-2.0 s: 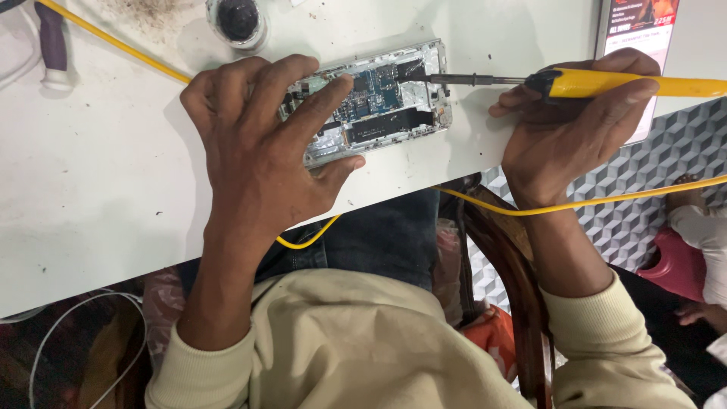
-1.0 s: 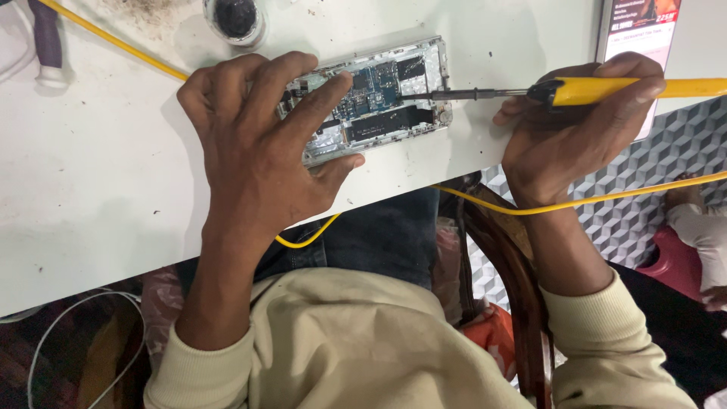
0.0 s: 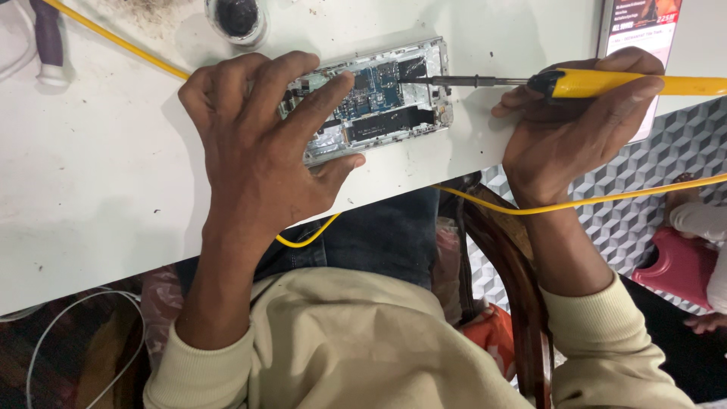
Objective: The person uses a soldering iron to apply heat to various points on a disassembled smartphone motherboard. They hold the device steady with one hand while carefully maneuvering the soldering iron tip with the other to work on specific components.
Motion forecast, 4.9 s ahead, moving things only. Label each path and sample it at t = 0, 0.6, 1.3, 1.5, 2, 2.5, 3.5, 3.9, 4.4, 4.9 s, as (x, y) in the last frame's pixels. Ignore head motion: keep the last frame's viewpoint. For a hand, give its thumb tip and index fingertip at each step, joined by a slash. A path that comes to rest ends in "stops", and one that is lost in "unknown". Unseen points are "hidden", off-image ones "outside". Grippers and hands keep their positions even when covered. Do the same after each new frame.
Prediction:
right hand: (645, 107)/(588, 68) (646, 105)/(595, 63) (656, 101)/(595, 66) (642, 109)/(592, 66) (652, 101)/(591, 67) (651, 101)/(591, 74) (659, 99)/(595, 74) (672, 98)/(605, 74) (657, 97)/(595, 69) (654, 97)/(595, 64)

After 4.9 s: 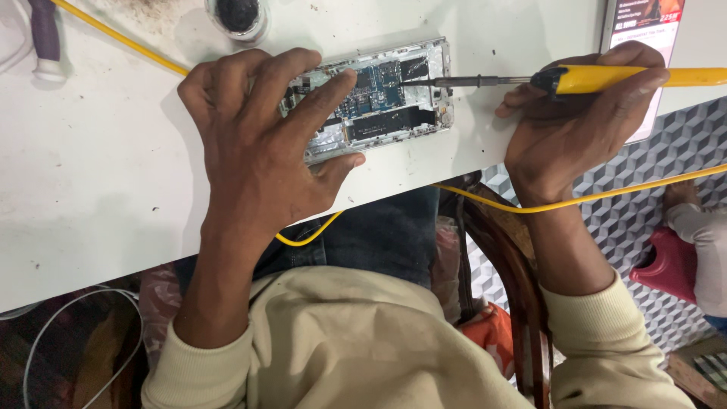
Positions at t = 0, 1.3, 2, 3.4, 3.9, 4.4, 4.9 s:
right hand: (656, 98)/(597, 65) (652, 98)/(596, 65) (649, 103)/(593, 64) (650, 103)/(596, 62) (641, 107)/(593, 61) (648, 96)/(590, 70) (653, 95)/(595, 73)

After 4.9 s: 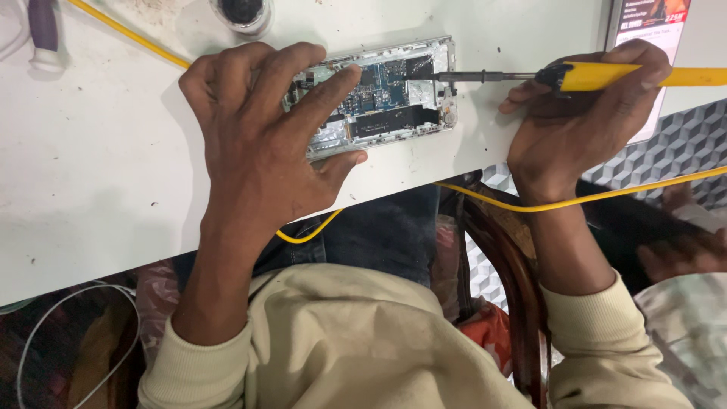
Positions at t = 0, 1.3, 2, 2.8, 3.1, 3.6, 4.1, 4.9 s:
left hand: (360, 161)/(349, 82) (362, 162)/(350, 98) (362, 162)/(350, 98) (362, 161)/(350, 97) stops

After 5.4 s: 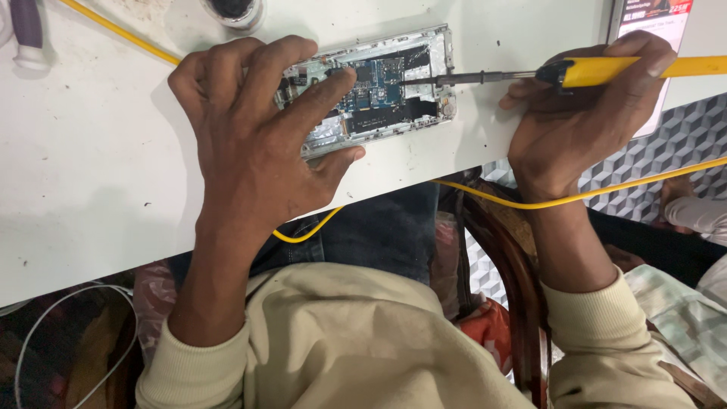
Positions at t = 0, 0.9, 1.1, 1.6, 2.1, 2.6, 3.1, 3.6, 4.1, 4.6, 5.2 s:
right hand: (658, 85)/(599, 59) (658, 86)/(597, 61) (659, 84)/(599, 61) (660, 87)/(607, 58) (656, 89)/(600, 58) (662, 85)/(602, 53) (643, 101)/(613, 37) (638, 104)/(613, 39) (642, 100)/(626, 47) (645, 101)/(612, 51) (659, 89)/(606, 65)

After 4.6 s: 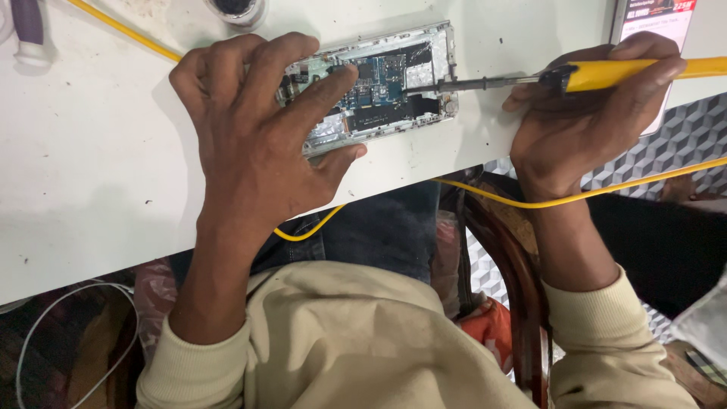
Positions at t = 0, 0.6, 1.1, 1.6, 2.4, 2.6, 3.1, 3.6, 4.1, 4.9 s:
yellow soldering iron: (586, 76) (586, 76) (587, 74) (588, 71) (591, 64) (591, 63) (592, 59) (591, 60) (593, 60) (591, 75)
right hand: (652, 98)/(618, 46) (666, 85)/(612, 61) (672, 81)/(614, 58) (679, 80)/(617, 53) (677, 83)/(625, 48) (676, 81)/(622, 45) (675, 82)/(620, 43) (678, 81)/(621, 44) (678, 84)/(623, 44) (683, 78)/(617, 53)

